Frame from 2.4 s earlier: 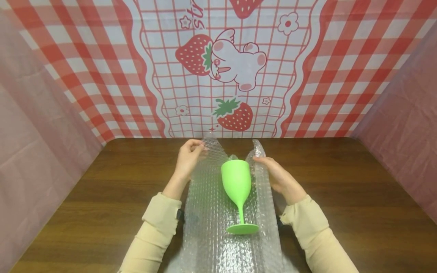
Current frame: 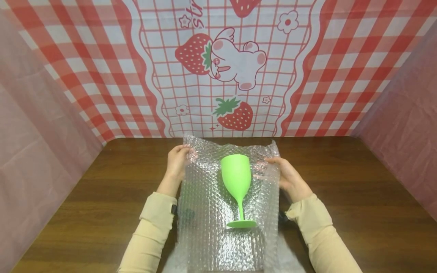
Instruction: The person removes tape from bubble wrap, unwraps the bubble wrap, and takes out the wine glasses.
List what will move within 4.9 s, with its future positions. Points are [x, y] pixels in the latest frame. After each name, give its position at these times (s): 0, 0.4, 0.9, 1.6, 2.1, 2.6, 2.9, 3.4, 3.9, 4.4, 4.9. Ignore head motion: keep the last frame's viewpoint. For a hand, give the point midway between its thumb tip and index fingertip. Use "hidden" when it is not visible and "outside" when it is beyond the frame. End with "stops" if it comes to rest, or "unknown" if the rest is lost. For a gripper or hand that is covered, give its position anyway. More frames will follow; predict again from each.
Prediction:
right hand: [268, 160] [269, 160] [271, 160] [272, 162] [277, 162] [281, 163] [283, 163] [286, 158] [293, 148] [283, 142] [273, 140]

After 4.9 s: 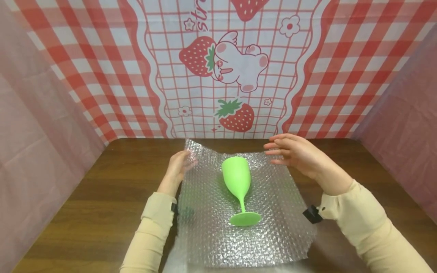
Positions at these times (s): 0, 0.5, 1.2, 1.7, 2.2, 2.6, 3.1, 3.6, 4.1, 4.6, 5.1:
green plastic wine glass: [237, 178] [237, 178] [237, 178] [237, 178] [237, 178] [237, 178] [237, 178] [238, 178] [241, 175] [243, 174] [246, 169]
right hand: [275, 141] [259, 150] [252, 168] [249, 176] [248, 178] [245, 180] [245, 179] [246, 179] [249, 179] [252, 178] [254, 174]

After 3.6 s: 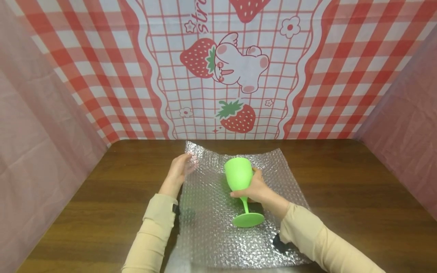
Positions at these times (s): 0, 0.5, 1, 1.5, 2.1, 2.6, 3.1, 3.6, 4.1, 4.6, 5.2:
green plastic wine glass: [240, 179] [242, 177] [245, 175] [248, 170] [252, 165] [256, 162] [261, 158] [267, 151] [277, 145] [289, 135] [302, 128]
right hand: [247, 180] [250, 180] [253, 179] [255, 175] [259, 168] [261, 162] [261, 154] [263, 149] [275, 140] [286, 132] [300, 124]

